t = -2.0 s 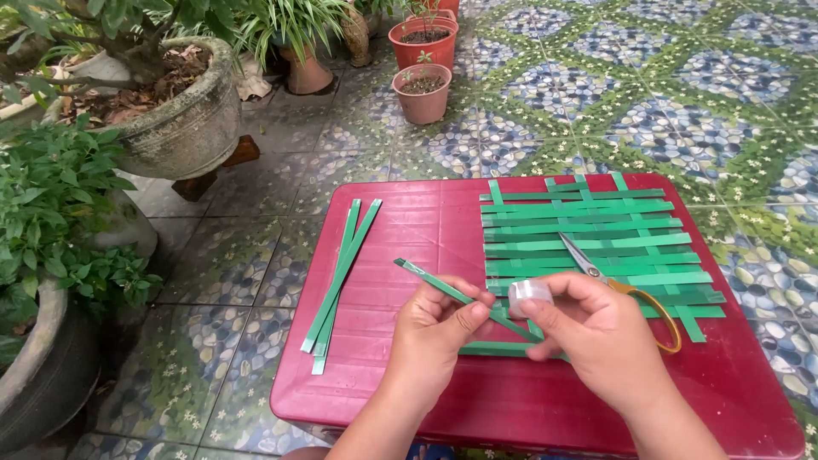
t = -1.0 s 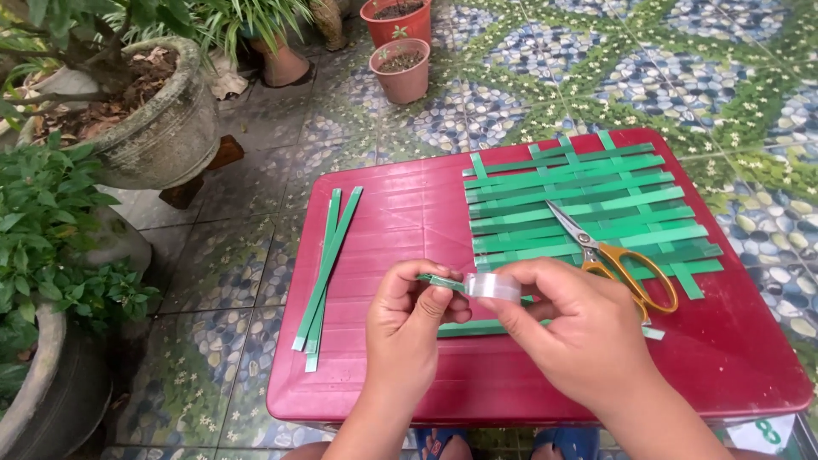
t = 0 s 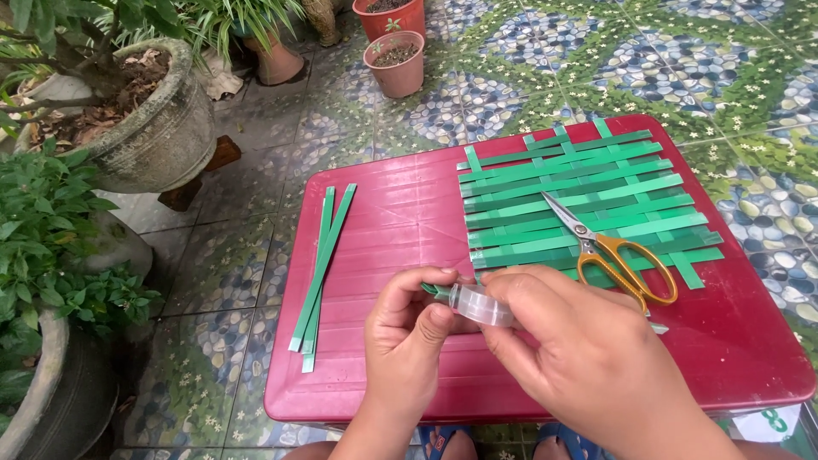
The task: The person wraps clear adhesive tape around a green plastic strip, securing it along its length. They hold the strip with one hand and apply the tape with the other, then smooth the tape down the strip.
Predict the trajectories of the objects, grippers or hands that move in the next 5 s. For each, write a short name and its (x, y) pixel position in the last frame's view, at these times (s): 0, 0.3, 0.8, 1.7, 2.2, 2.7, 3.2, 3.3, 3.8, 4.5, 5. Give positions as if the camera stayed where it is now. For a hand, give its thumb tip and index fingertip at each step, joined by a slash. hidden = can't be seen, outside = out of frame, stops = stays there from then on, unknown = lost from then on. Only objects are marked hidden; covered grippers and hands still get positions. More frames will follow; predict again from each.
green plastic strip: (437, 291) (437, 294) (437, 294) (440, 295) (436, 295) (447, 297) (440, 299) (440, 299) (576, 283) (575, 279) (620, 336)
left hand: (442, 313)/(449, 280) (439, 314)/(451, 280) (437, 305)/(452, 270) (431, 299)/(450, 268) (429, 301)/(450, 267) (441, 303)/(447, 275) (424, 289)/(443, 288) (428, 292)/(444, 292) (432, 295)/(435, 300) (435, 298)/(439, 304) (429, 294)/(436, 297)
right hand: (490, 318)/(488, 299) (489, 321)/(484, 303) (478, 320)/(477, 306) (479, 322)/(480, 312) (479, 321)/(474, 309) (494, 315)/(496, 303) (481, 312)/(477, 299) (483, 317)/(472, 301) (477, 322)/(474, 302) (474, 318)/(464, 304) (480, 310)/(475, 305)

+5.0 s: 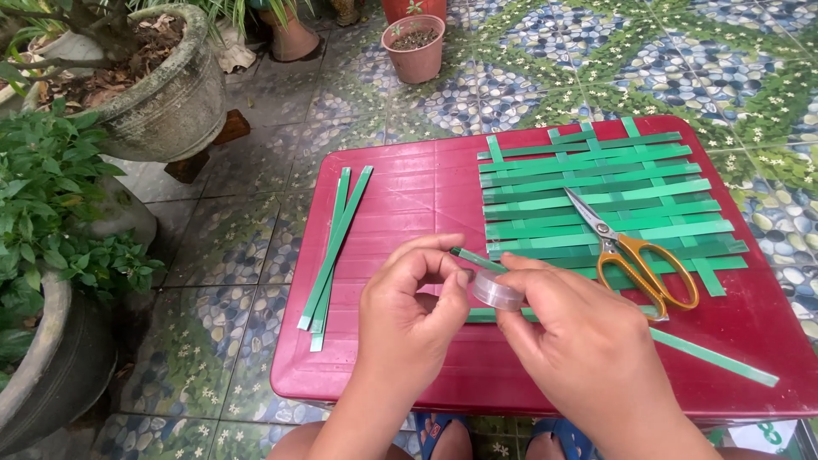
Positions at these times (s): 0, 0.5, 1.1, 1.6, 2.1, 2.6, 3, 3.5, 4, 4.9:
clear adhesive tape roll: (496, 291) (486, 291) (502, 287) (523, 274) (518, 277) (522, 290) (531, 288) (522, 288) (515, 295) (512, 301)
green plastic strip: (657, 336) (636, 301) (675, 334) (493, 285) (473, 276) (474, 279) (477, 280) (480, 349) (454, 379) (474, 361)
left hand: (456, 280)/(464, 283) (456, 272)/(456, 280) (460, 286)/(457, 271) (474, 276)/(472, 260) (481, 285)/(472, 262) (485, 289)/(478, 273) (478, 287)/(478, 270) (458, 273)/(460, 259) (450, 302)/(464, 286) (465, 296)/(476, 283)
right hand: (506, 301)/(502, 295) (495, 302)/(491, 290) (512, 302)/(510, 267) (523, 284)/(527, 278) (513, 286)/(509, 251) (515, 297)/(512, 276) (524, 302)/(531, 260) (511, 296)/(529, 279) (512, 310)/(527, 278) (507, 303)/(506, 289)

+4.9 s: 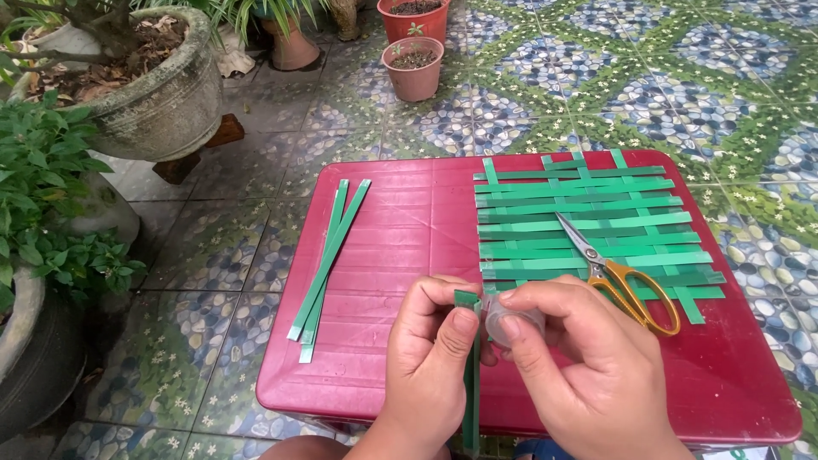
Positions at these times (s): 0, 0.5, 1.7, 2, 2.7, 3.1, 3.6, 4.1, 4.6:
clear adhesive tape roll: (513, 319) (511, 327) (515, 335) (514, 335) (501, 334) (497, 329) (495, 326) (493, 326) (489, 331)
left hand: (467, 312)/(475, 300) (468, 313)/(474, 307) (476, 315)/(485, 308) (475, 313)/(480, 310) (453, 310)/(481, 305) (455, 320)/(477, 311) (461, 324)/(477, 316) (455, 311)/(472, 316) (441, 306)/(459, 307)
right hand: (508, 321)/(507, 307) (509, 328)/(512, 312) (513, 326)/(504, 315) (513, 327)/(504, 315) (493, 335)/(499, 311) (492, 335)/(501, 322) (493, 336)/(513, 321) (490, 335)/(502, 327) (485, 338)/(490, 330)

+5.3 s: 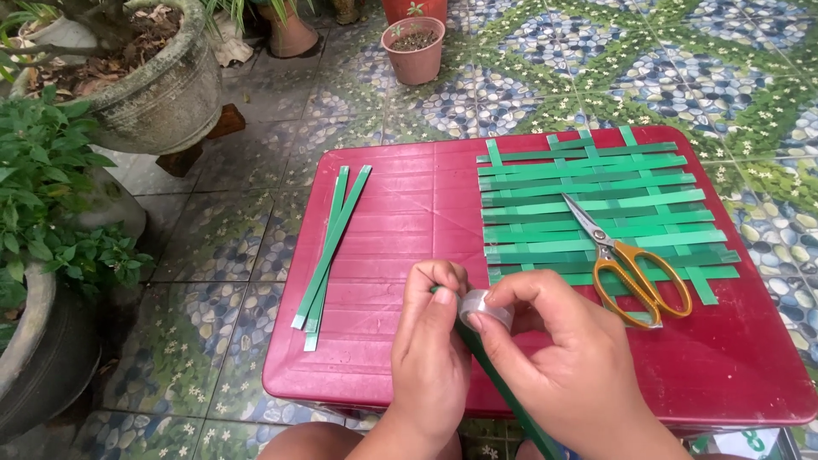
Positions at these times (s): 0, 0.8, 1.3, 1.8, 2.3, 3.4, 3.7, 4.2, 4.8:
clear adhesive tape roll: (486, 309) (517, 286) (529, 280) (520, 288) (522, 290) (495, 299) (496, 299) (503, 295) (507, 301)
green plastic strip: (495, 373) (461, 378) (458, 378) (459, 379) (460, 377) (477, 349) (478, 352) (481, 354) (488, 359)
left hand: (446, 290)/(453, 294) (485, 285)/(480, 295) (471, 292)/(463, 289) (487, 285)/(483, 296) (480, 285)/(471, 303) (445, 269)/(460, 258) (441, 273)/(465, 263) (460, 279)/(470, 282) (472, 284)/(480, 293)
right hand: (481, 319)/(493, 307) (522, 294)/(515, 272) (536, 283)/(522, 265) (534, 296)/(516, 270) (530, 298)/(510, 274) (488, 302)/(489, 282) (490, 299)/(487, 280) (499, 295)/(496, 278) (502, 293)/(489, 279)

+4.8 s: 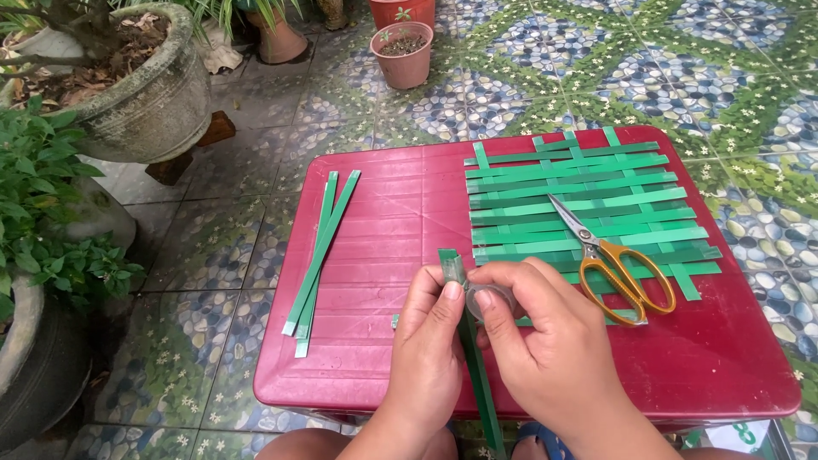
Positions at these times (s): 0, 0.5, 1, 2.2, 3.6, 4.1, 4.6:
left hand: (457, 284)/(466, 293) (461, 286)/(472, 292) (461, 287)/(469, 292) (449, 287)/(468, 279) (446, 298)/(466, 280) (446, 293)/(461, 287) (459, 285)/(462, 294)
right hand: (486, 293)/(473, 279) (487, 297)/(484, 280) (488, 296)/(485, 283) (478, 303)/(477, 280) (473, 306)/(474, 286) (474, 305)/(485, 279) (496, 298)/(493, 280)

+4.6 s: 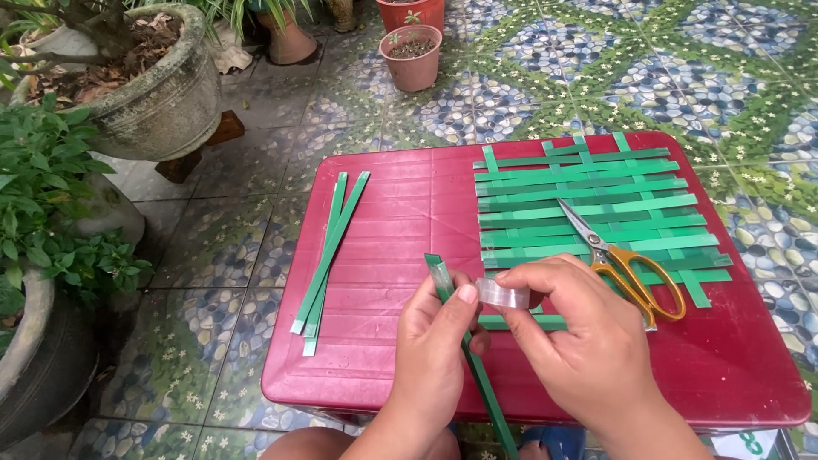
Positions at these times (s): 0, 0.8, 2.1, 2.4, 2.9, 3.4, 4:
clear adhesive tape roll: (504, 294) (526, 288) (521, 288) (523, 286) (492, 297) stops
green plastic strip: (472, 358) (466, 358) (463, 359) (462, 352) (474, 349) (484, 352) (477, 338)
left hand: (470, 288)/(472, 297) (475, 282)/(479, 285) (470, 281)/(466, 293) (426, 271)/(456, 279) (434, 275)/(459, 275) (433, 278)/(446, 274) (427, 287)/(444, 275)
right hand: (506, 301)/(504, 283) (537, 295)/(517, 277) (519, 295)/(509, 272) (521, 297)/(509, 272) (480, 306)/(486, 281) (480, 310)/(485, 284) (475, 308)/(483, 287)

